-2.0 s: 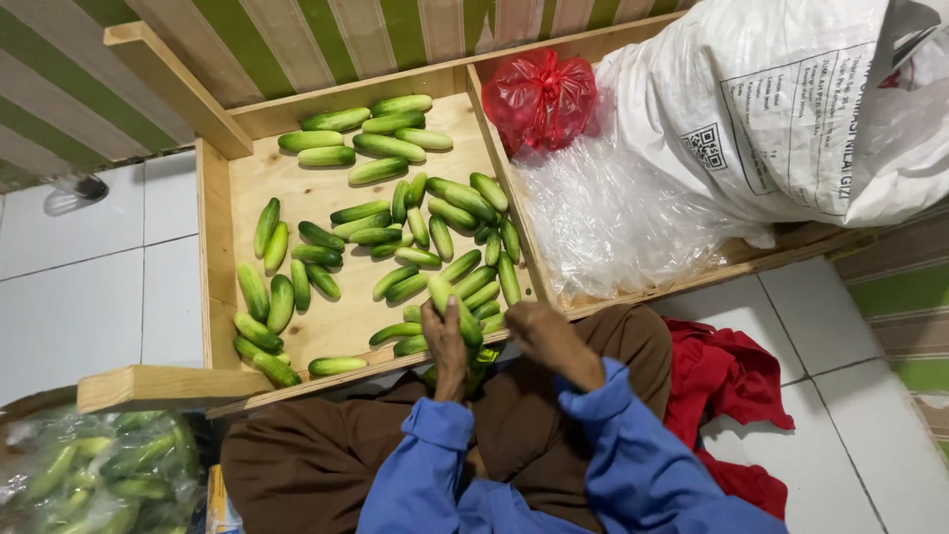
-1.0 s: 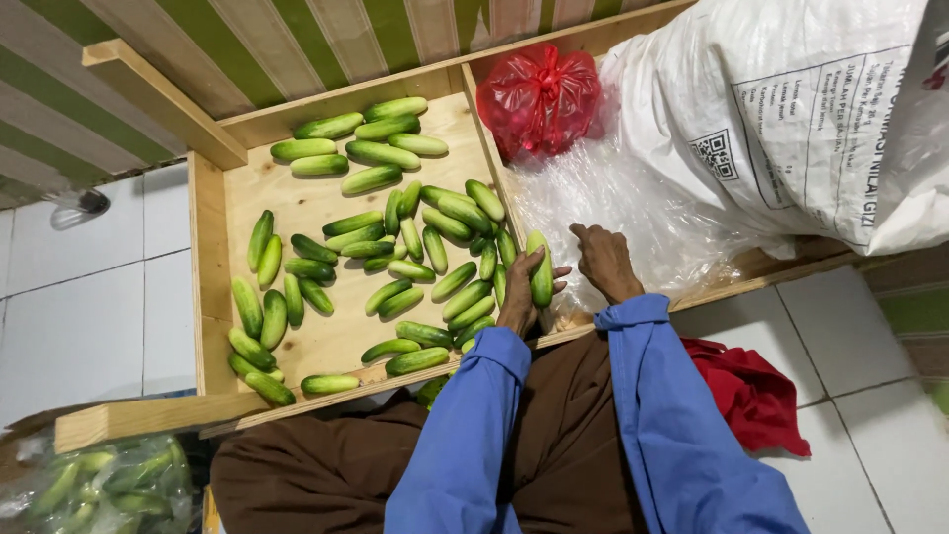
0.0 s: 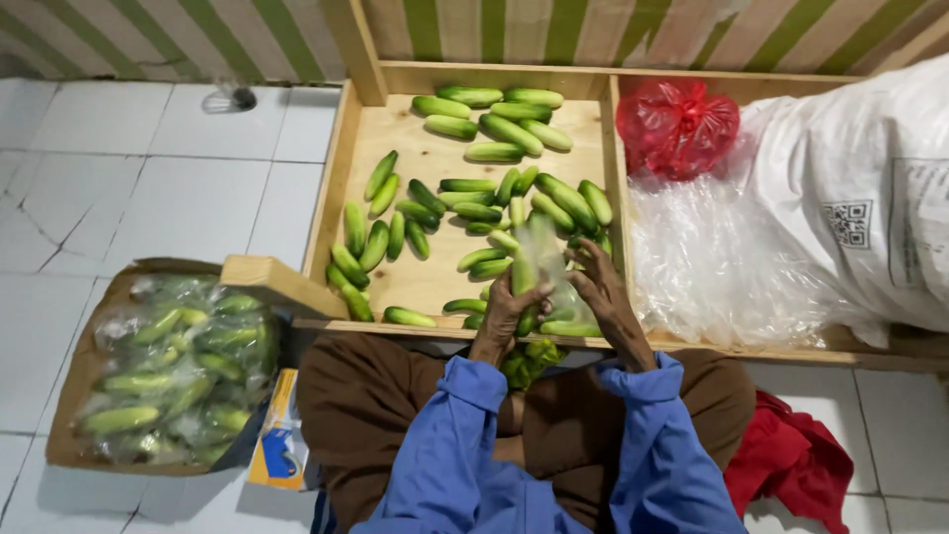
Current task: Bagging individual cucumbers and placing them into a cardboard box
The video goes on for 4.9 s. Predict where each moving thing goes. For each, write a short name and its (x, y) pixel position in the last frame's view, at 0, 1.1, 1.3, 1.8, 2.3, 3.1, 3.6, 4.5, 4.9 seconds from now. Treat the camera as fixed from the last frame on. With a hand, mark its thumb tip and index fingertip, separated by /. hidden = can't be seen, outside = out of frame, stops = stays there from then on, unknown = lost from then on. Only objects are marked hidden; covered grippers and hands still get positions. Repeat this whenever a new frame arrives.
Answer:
large pale green cucumber: (525, 271) (466, 288) (464, 274) (508, 295) (529, 271) (516, 307) (514, 305) (511, 305) (505, 288)
small clear plastic bag: (546, 255) (517, 283) (496, 245) (466, 246) (491, 276) (474, 270) (480, 264) (510, 278) (504, 279)
left hand: (554, 288)/(541, 274) (481, 267)/(477, 258) (477, 260)/(471, 245) (458, 266)/(453, 250) (483, 291)/(481, 286) (475, 273)/(477, 269) (506, 291)/(513, 286) (505, 295)/(504, 287) (506, 287)/(491, 263)
right hand: (571, 281)/(574, 245) (527, 281)/(534, 259) (484, 303)/(490, 278) (508, 318)/(506, 294) (497, 289)/(517, 283) (525, 326)/(530, 300) (513, 323)/(530, 277) (521, 302)/(524, 313) (523, 263)/(529, 279)

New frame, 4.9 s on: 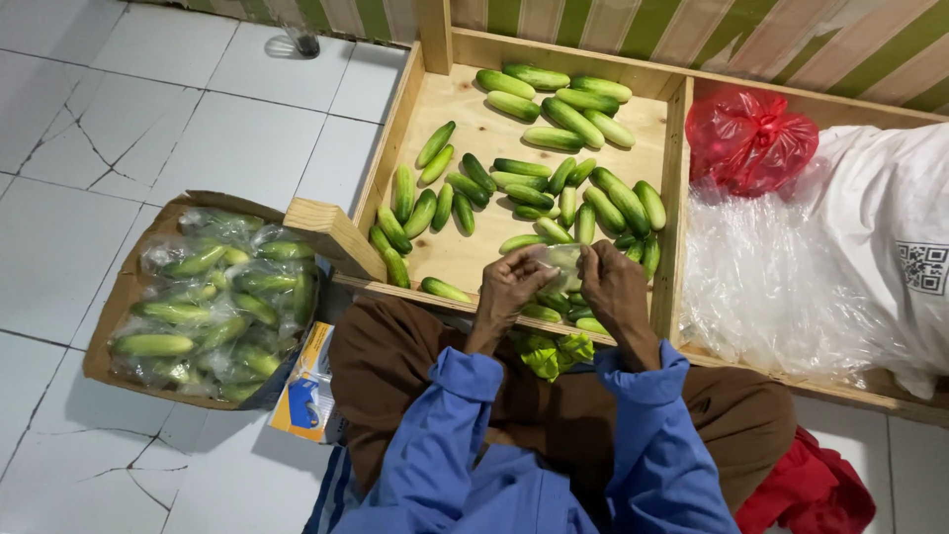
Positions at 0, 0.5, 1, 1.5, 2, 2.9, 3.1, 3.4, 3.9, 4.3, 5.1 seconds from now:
large pale green cucumber: (558, 276) (558, 272) (549, 292) (554, 290) (556, 290) (563, 292) (565, 298) (567, 300) (578, 304) (582, 294) (570, 293)
small clear plastic bag: (558, 267) (566, 266) (554, 283) (560, 282) (560, 283) (565, 283) (567, 289) (569, 294) (580, 295) (584, 282) (578, 288)
left hand: (559, 275)/(546, 249) (552, 253)/(559, 252) (548, 260)/(555, 256) (547, 260)/(560, 260) (543, 261)/(557, 261) (569, 261)/(564, 262) (579, 267)/(574, 268) (580, 272)/(586, 268) (579, 275)/(583, 269) (586, 262)/(596, 254) (595, 267)/(590, 255)
right hand: (582, 253)/(583, 270) (605, 265)/(601, 243) (583, 269)/(578, 264) (601, 267)/(595, 257) (581, 277)/(582, 268) (571, 276)/(582, 249) (573, 280)/(585, 247) (576, 279)/(583, 265) (590, 271)/(595, 262) (591, 272)/(600, 252) (600, 277)/(616, 242)

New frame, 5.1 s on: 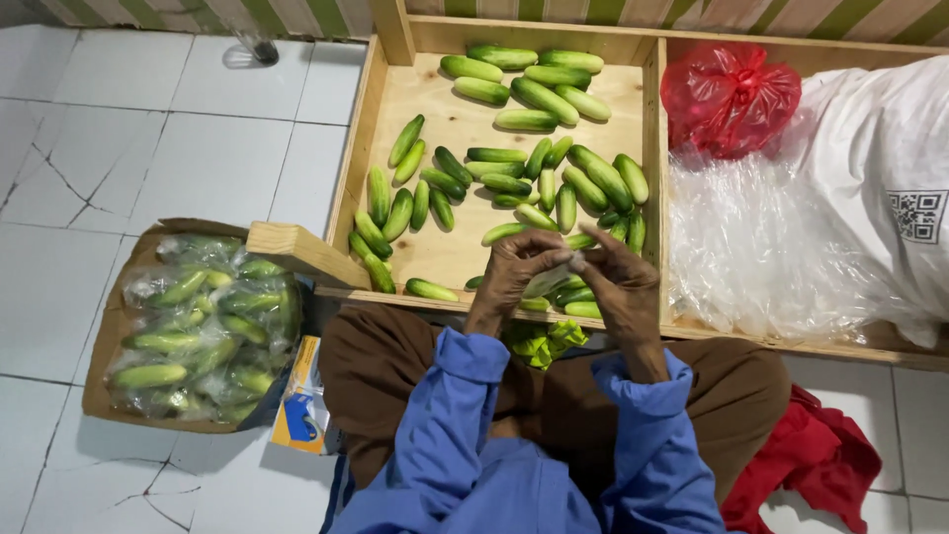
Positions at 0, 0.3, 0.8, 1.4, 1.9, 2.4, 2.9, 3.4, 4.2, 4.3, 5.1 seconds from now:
large pale green cucumber: (546, 280) (539, 306) (531, 300) (538, 294) (525, 301) (533, 246) (526, 285) (518, 284) (507, 283) (499, 283) (515, 278)
small clear plastic bag: (553, 274) (544, 297) (536, 293) (548, 281) (535, 290) (538, 247) (527, 293) (516, 296) (504, 292) (501, 288) (510, 284)
left hand: (570, 251)/(564, 238) (571, 270)/(578, 247) (555, 266)/(556, 263) (560, 258)/(559, 255) (557, 257)/(560, 249) (526, 253)/(565, 269) (530, 310)/(539, 310) (511, 321)/(530, 326) (510, 302)/(509, 297) (510, 284)/(510, 278) (505, 296)/(509, 288)
right hand: (572, 261)/(585, 224) (561, 279)/(565, 256) (560, 276)/(550, 249) (560, 267)/(562, 251) (568, 256)/(572, 248) (544, 253)/(551, 249) (541, 339)/(546, 336) (527, 352)/(527, 348) (509, 336)/(508, 332) (513, 320)/(507, 316) (506, 302)/(503, 301)

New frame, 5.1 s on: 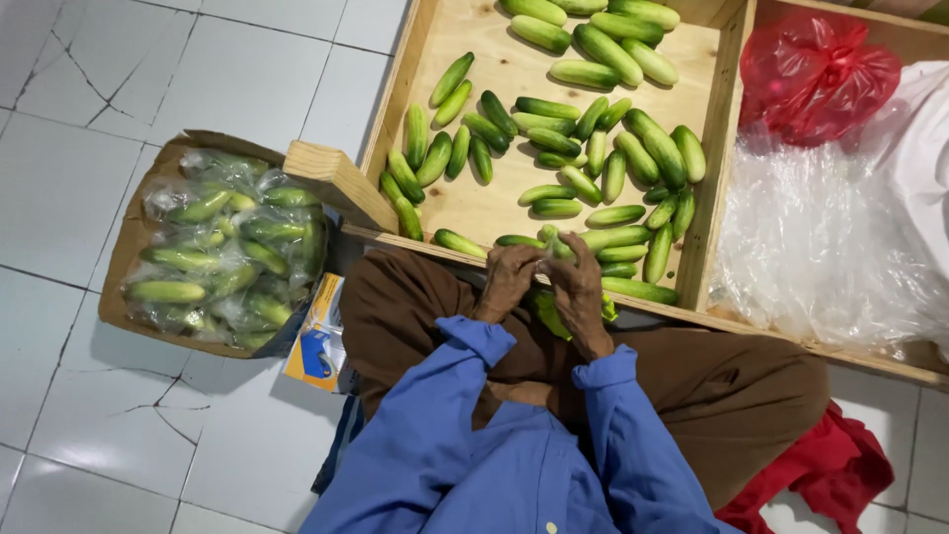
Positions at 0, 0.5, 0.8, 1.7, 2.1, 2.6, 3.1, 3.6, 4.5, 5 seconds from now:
left hand: (541, 262)/(547, 254) (543, 259)/(549, 249) (539, 263)/(528, 242) (535, 247)/(535, 242) (533, 245)/(535, 243) (535, 245)/(532, 242) (543, 257)/(540, 244) (530, 244)/(527, 249) (535, 245)/(530, 258) (531, 246)/(522, 247)
right hand: (544, 268)/(542, 267) (549, 256)/(550, 249) (547, 255)/(553, 246) (552, 261)/(546, 251) (540, 251)/(541, 245) (539, 259)/(540, 250) (546, 253)/(543, 260) (544, 256)/(543, 253) (540, 260)/(537, 240) (539, 258)/(540, 251)

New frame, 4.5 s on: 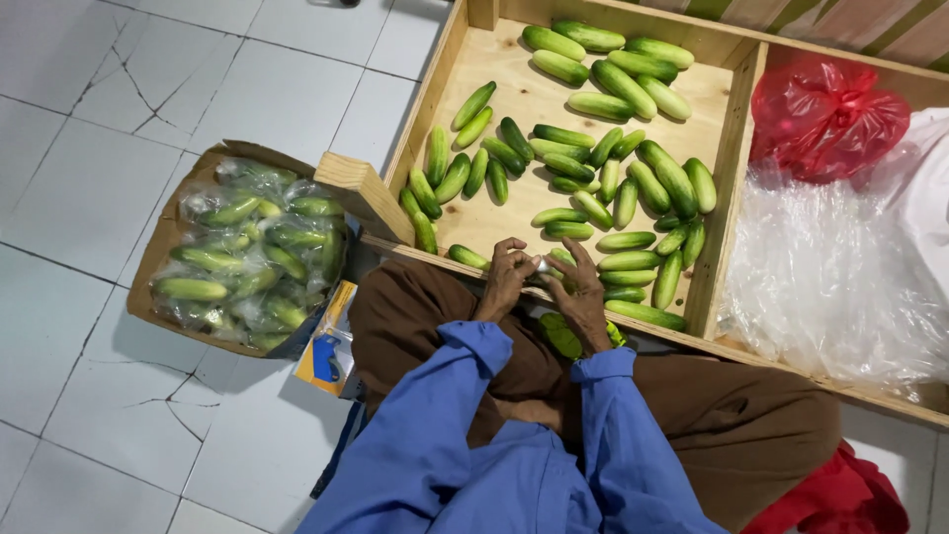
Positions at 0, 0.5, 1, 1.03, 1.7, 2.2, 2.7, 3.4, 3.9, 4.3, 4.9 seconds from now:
large pale green cucumber: (560, 263) (561, 260) (557, 262) (556, 261) (560, 267) (536, 286) (372, 296) (244, 261) (238, 248) (216, 245) (206, 242)
small clear plastic bag: (550, 264) (551, 264) (550, 265) (549, 266) (556, 270) (529, 277) (365, 293) (238, 260) (235, 247) (216, 243) (206, 240)
left hand: (543, 262)/(537, 274) (539, 263)/(530, 263) (542, 269)/(537, 264) (541, 269)/(537, 265) (551, 273)/(545, 263) (510, 270)/(512, 267) (317, 297)/(322, 291) (185, 246)/(189, 249) (182, 228)/(194, 231) (161, 224)/(169, 230) (177, 253)/(176, 246)
right hand: (547, 277)/(545, 257) (546, 275)/(547, 267) (543, 275)/(543, 266) (542, 276)/(543, 266) (555, 276)/(559, 269) (531, 273)/(531, 268) (380, 320)/(375, 266) (260, 268)/(265, 252) (245, 270)/(245, 253) (244, 261)/(238, 265) (274, 244)/(248, 262)

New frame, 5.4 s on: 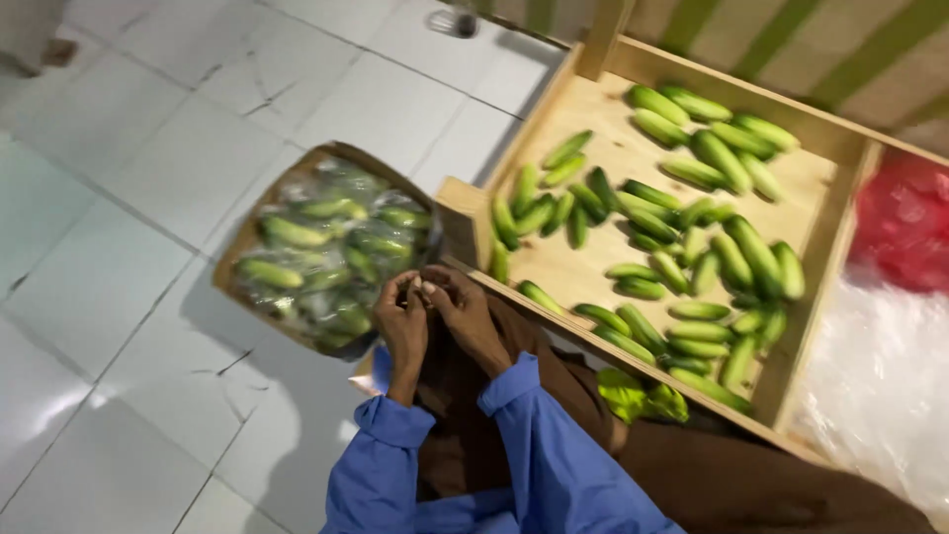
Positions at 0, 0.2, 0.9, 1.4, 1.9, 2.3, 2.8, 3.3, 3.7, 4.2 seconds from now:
slender green cucumber: (738, 362) (738, 362) (738, 362) (743, 345) (734, 344) (730, 345) (717, 328) (673, 331) (672, 332) (655, 328)
left hand: (412, 282)/(413, 275) (499, 287)/(503, 277) (672, 342)/(678, 333) (669, 350)/(675, 340) (664, 351)/(675, 342) (674, 341)/(681, 335) (712, 334)/(692, 318) (679, 321)/(659, 315) (679, 314)/(666, 309) (621, 293)/(616, 276)
right hand: (427, 285)/(427, 268) (514, 289)/(512, 274) (718, 347)/(744, 339) (713, 350)/(756, 346) (713, 354)/(744, 342) (710, 352)/(738, 345) (697, 351)/(727, 328) (654, 382)/(689, 387) (626, 390)/(646, 403) (658, 390)/(680, 378)

